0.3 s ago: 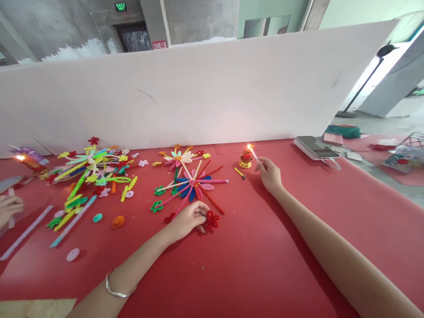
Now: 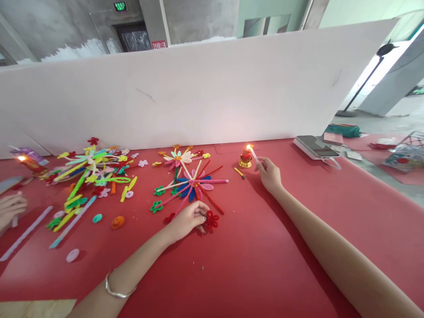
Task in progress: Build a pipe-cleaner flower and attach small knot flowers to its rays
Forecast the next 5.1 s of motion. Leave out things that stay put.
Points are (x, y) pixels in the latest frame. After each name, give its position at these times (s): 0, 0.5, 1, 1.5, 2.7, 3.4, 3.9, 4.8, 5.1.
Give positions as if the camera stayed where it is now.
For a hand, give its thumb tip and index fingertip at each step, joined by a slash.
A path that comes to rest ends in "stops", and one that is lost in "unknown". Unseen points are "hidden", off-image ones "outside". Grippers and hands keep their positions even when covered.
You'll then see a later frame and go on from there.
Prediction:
translucent glue stick: (254, 155) (254, 156) (255, 157) (254, 156) (254, 156) (254, 156) (255, 160) (214, 197) (211, 204)
small red knot flower: (211, 220) (211, 219) (212, 219) (212, 220) (211, 220) (211, 220) (210, 217) (207, 208) (207, 209)
left hand: (209, 219)/(208, 212) (209, 219)/(208, 212) (209, 219)/(208, 212) (209, 219)/(208, 212) (208, 219)/(208, 213) (209, 219)/(208, 212) (206, 217)/(207, 208) (202, 210)/(204, 202) (204, 210)/(202, 203)
right hand: (257, 162)/(256, 161) (257, 162)/(255, 161) (257, 162)/(255, 161) (257, 162)/(255, 162) (260, 162)/(256, 161) (259, 163)/(256, 161) (262, 162)/(259, 169) (217, 191)/(221, 199) (213, 200)/(217, 205)

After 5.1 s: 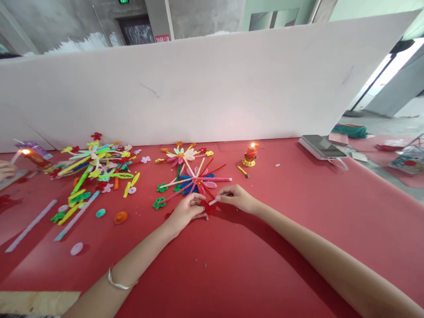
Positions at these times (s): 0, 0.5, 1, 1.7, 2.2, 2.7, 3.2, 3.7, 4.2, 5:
translucent glue stick: (214, 201) (214, 204) (215, 204) (216, 205) (214, 204) (212, 203) (213, 203) (211, 203) (212, 201) (207, 186)
small red knot flower: (209, 207) (210, 208) (211, 209) (211, 210) (209, 209) (208, 207) (209, 206) (208, 206) (208, 206) (196, 212)
left hand: (207, 208)/(205, 200) (210, 207)/(204, 202) (210, 207)/(201, 203) (211, 209)/(197, 204) (209, 205)/(192, 202) (207, 204)/(190, 201) (207, 204)/(190, 201) (208, 204)/(190, 201) (208, 205)/(190, 202) (194, 209)/(184, 204)
right hand: (216, 198)/(219, 203) (215, 198)/(220, 206) (215, 199)/(221, 208) (215, 201)/(225, 208) (214, 200)/(221, 204) (216, 202)/(218, 201) (216, 203)/(217, 201) (216, 202)/(217, 201) (220, 198)/(219, 200) (208, 205)/(208, 195)

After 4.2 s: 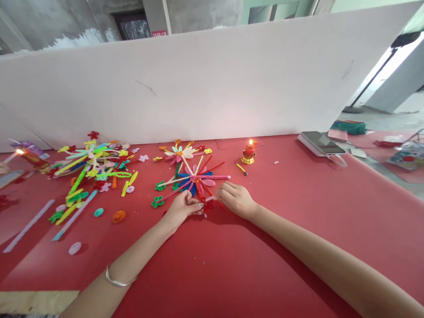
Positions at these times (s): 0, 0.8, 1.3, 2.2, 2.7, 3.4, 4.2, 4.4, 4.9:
translucent glue stick: (210, 199) (205, 184) (201, 184) (204, 184) stops
small red knot flower: (206, 204) (194, 210) (196, 211) (200, 214) stops
left hand: (206, 203)/(188, 201) (192, 207)/(182, 202) (191, 209)/(183, 205) (199, 212)/(195, 210) (199, 211)/(203, 212) stops
right hand: (218, 196)/(217, 198) (206, 203)/(206, 193) (205, 202)/(205, 196) (201, 202)/(204, 197) (200, 201)/(203, 198) (199, 201)/(203, 198) (200, 202)/(204, 198) (199, 201)/(204, 198) (201, 199)/(203, 194)

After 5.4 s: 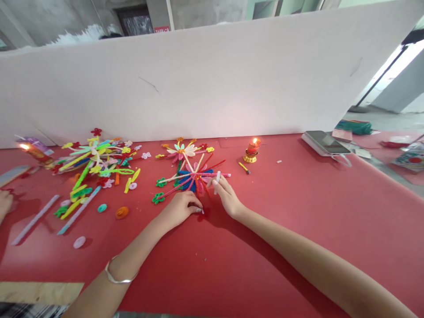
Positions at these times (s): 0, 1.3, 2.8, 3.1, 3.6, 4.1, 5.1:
translucent glue stick: (218, 178) (205, 200) (213, 182) (210, 183) (207, 187) (214, 180) (217, 177)
small red knot flower: (203, 213) (201, 214) (201, 215) (196, 214) (192, 219) (189, 219) (184, 218)
left hand: (199, 209)/(202, 209) (199, 207)/(198, 211) (197, 208)/(200, 209) (194, 206)/(196, 209) (183, 191)/(185, 189) (184, 189)/(188, 188) (189, 199)/(186, 206)
right hand: (214, 180)/(210, 188) (199, 208)/(205, 208) (210, 187)/(209, 190) (207, 194)/(208, 191) (212, 200)/(206, 191) (216, 189)/(215, 189) (220, 185)/(218, 185)

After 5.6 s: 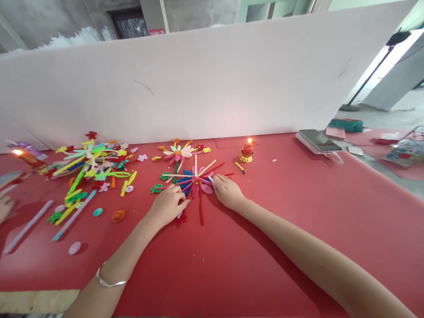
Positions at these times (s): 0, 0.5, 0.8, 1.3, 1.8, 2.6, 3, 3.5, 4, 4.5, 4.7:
translucent glue stick: (211, 179) (212, 179) (211, 179) (213, 178) (212, 178) (212, 179) (212, 179) (226, 162) (246, 166) (272, 150) (262, 149)
small red knot flower: (180, 218) (178, 222) (179, 221) (173, 212) (173, 211) (173, 212) (173, 212) (173, 212) (173, 212) hidden hidden
small red knot flower: (98, 185) (98, 185) (98, 185) (98, 185) (98, 185) hidden hidden (162, 181) (180, 184) (199, 203) (203, 207)
left hand: (187, 199)/(183, 205) (185, 202)/(181, 210) (186, 202)/(181, 208) (179, 189)/(177, 192) (149, 175)/(145, 183) (112, 190)/(102, 183) (113, 194)/(111, 191) (163, 176)/(159, 178) (185, 189)/(181, 182) (202, 203)/(199, 208) (206, 207)/(202, 212)
right hand: (216, 185)/(213, 186) (215, 186)/(214, 186) (215, 186)/(213, 186) (216, 185)/(214, 184) (216, 185)/(214, 184) (216, 186)/(214, 186) (216, 187)/(214, 186) (229, 170)/(228, 172) (250, 170)/(244, 173) (268, 157)/(265, 153) (264, 156)/(265, 156)

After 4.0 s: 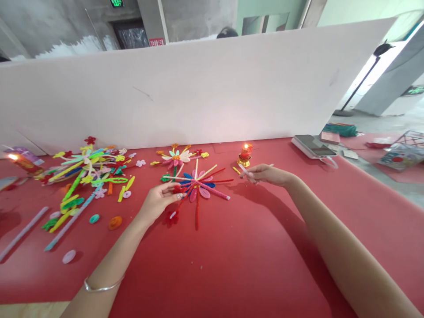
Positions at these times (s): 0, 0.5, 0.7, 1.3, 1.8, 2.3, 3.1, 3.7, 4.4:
translucent glue stick: (244, 170) (270, 155) (260, 154) (251, 155) (254, 155) stops
small red knot flower: (179, 190) (197, 209) (201, 212) stops
left hand: (184, 195)/(180, 187) (201, 208)/(198, 213) (205, 212)/(201, 217) (204, 212)/(194, 217) stops
right hand: (248, 175)/(242, 178) (265, 162)/(263, 158) (262, 161)/(263, 161) (257, 160)/(256, 162) (259, 159)/(259, 162) (262, 157)/(262, 161) stops

